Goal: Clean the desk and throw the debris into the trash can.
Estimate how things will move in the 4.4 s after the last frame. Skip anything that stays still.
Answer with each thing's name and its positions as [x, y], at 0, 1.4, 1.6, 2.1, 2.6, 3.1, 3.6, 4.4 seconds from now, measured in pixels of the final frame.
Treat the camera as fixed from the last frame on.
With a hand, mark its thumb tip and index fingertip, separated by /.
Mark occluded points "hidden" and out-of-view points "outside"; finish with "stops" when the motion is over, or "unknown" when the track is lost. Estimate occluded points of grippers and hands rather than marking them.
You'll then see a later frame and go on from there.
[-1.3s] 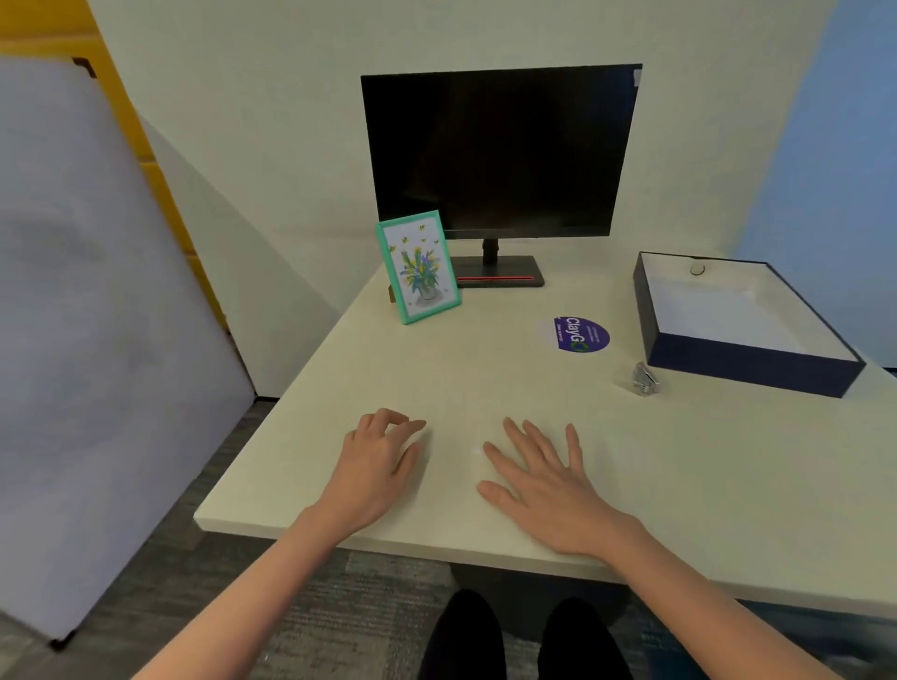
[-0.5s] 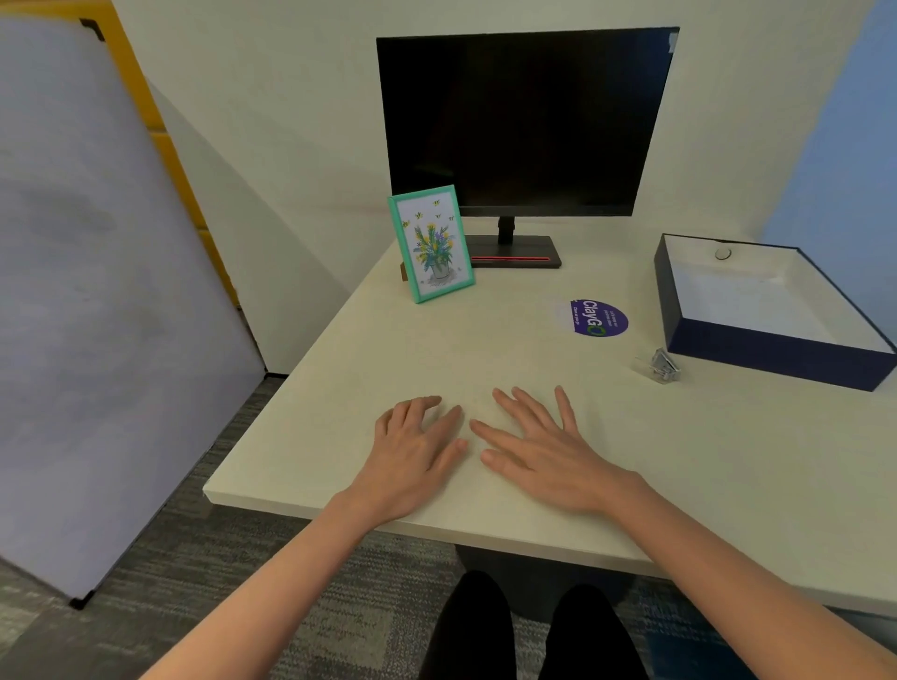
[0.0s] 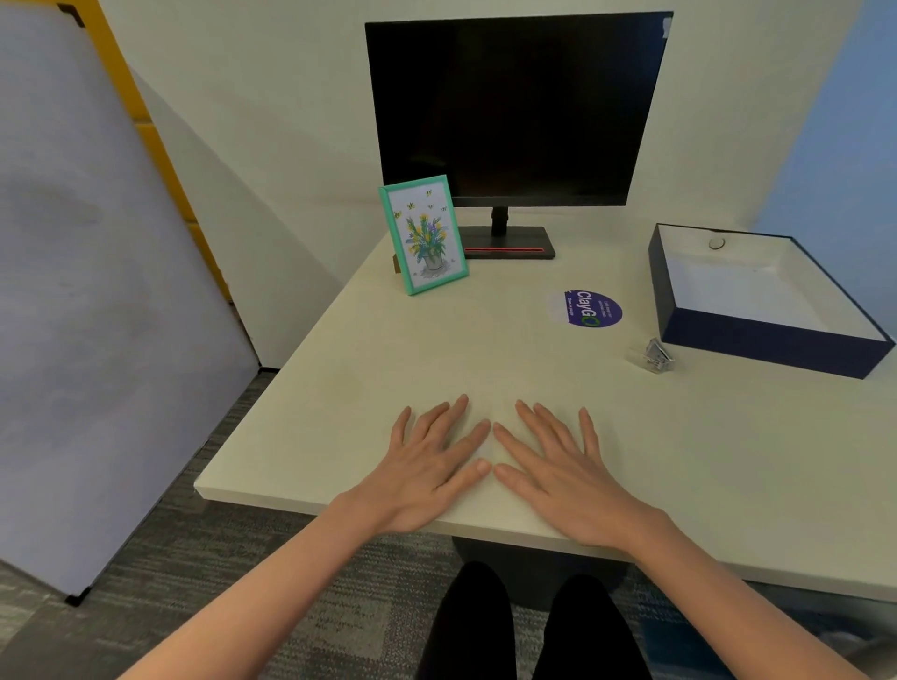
small white paper scraps: [469, 445] [469, 445] [463, 454] [459, 450] [470, 446] [483, 438] [488, 432] [457, 449]
left hand: [486, 465]/[489, 416] [418, 428]/[431, 411] [418, 428]/[432, 415] [457, 452]/[460, 431] [467, 457]/[470, 441] [474, 464]/[477, 444] [476, 454]/[469, 445] [437, 416]/[433, 417]
right hand: [500, 465]/[494, 416] [463, 457]/[471, 438] [457, 453]/[467, 444] [457, 445]/[463, 444] [481, 440]/[473, 430] [486, 440]/[480, 431] [489, 436]/[485, 429] [451, 444]/[461, 445]

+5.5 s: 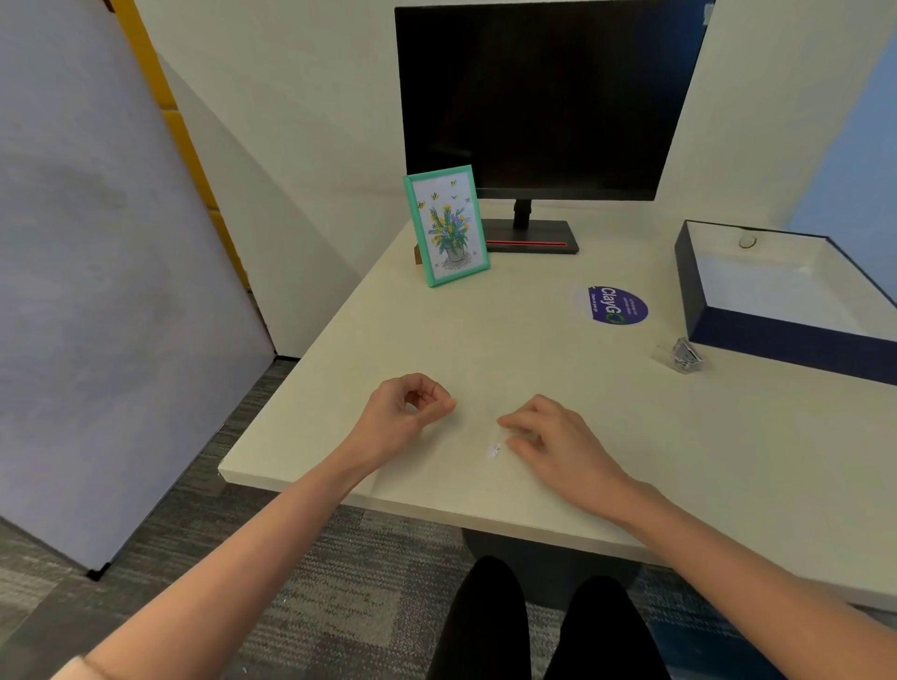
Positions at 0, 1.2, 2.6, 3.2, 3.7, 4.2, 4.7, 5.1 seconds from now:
small white paper scraps: [495, 450] hidden outside outside hidden hidden hidden hidden
left hand: [453, 402]/[449, 405] [457, 408]/[452, 409] outside outside outside outside outside outside
right hand: [509, 431]/[494, 416] [519, 482]/[494, 478] outside outside outside outside outside outside

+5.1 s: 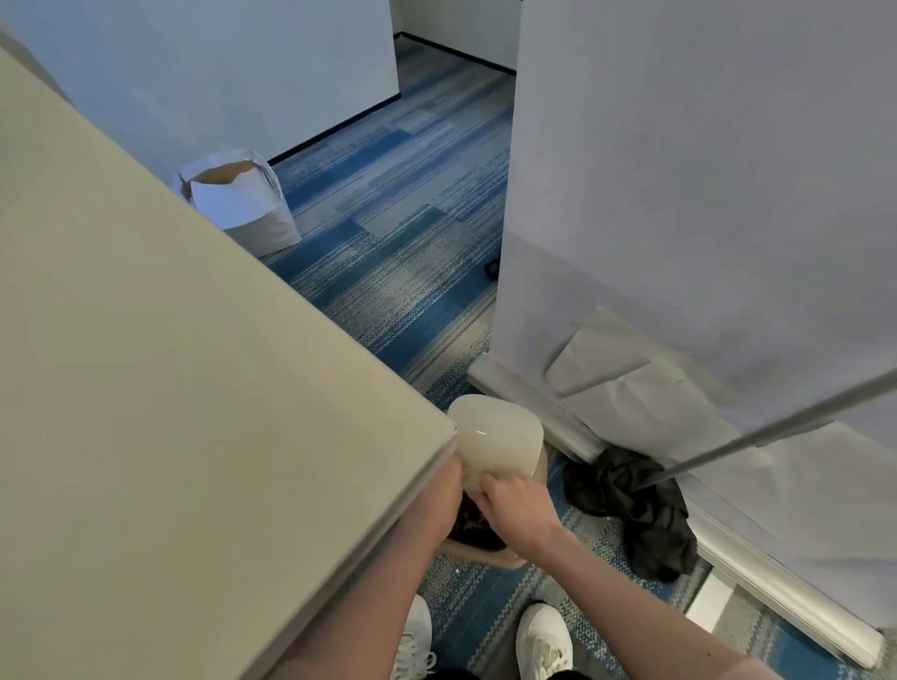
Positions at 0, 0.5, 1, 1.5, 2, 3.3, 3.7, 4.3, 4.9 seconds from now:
white trash can swing lid: [495, 446] [474, 487] stops
left hand: [466, 462]/[458, 470] [606, 537]/[633, 464] unknown
right hand: [475, 485]/[488, 489] [620, 378]/[609, 362] unknown

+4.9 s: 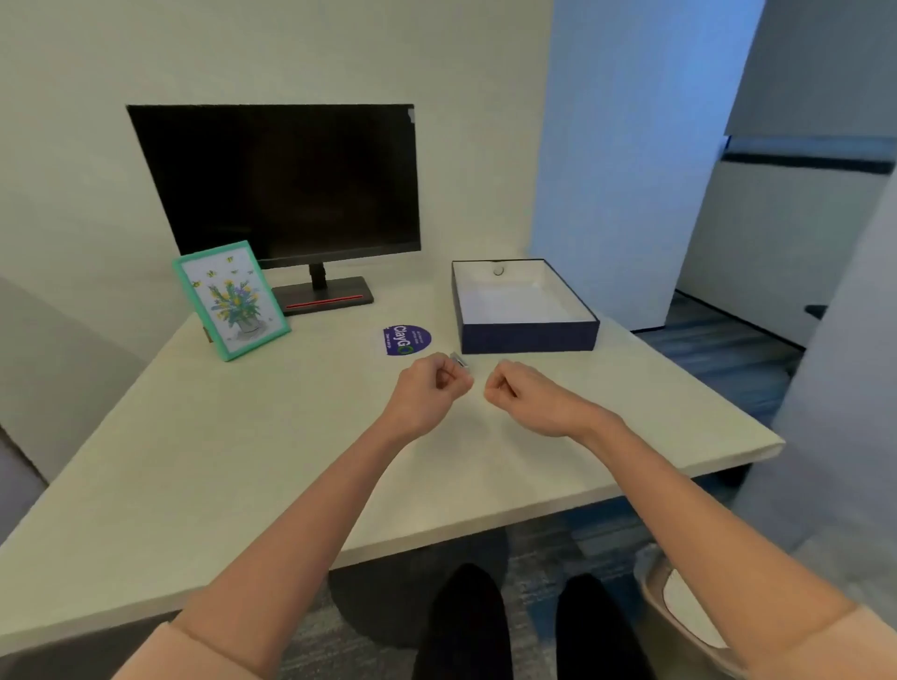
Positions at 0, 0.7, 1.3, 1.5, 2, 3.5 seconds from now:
white trash can swing lid: [695, 611] [695, 611] [695, 611] [695, 611] [725, 566] [775, 567]
left hand: [470, 381]/[467, 384] [866, 510]/[863, 518] [716, 571]/[719, 577] [707, 574]/[708, 576] [696, 572]/[703, 579] [810, 505]/[813, 506]
right hand: [485, 389]/[488, 398] [872, 502]/[885, 509] [736, 571]/[738, 573] [723, 577]/[720, 581] [727, 582]/[718, 576] [847, 500]/[838, 495]

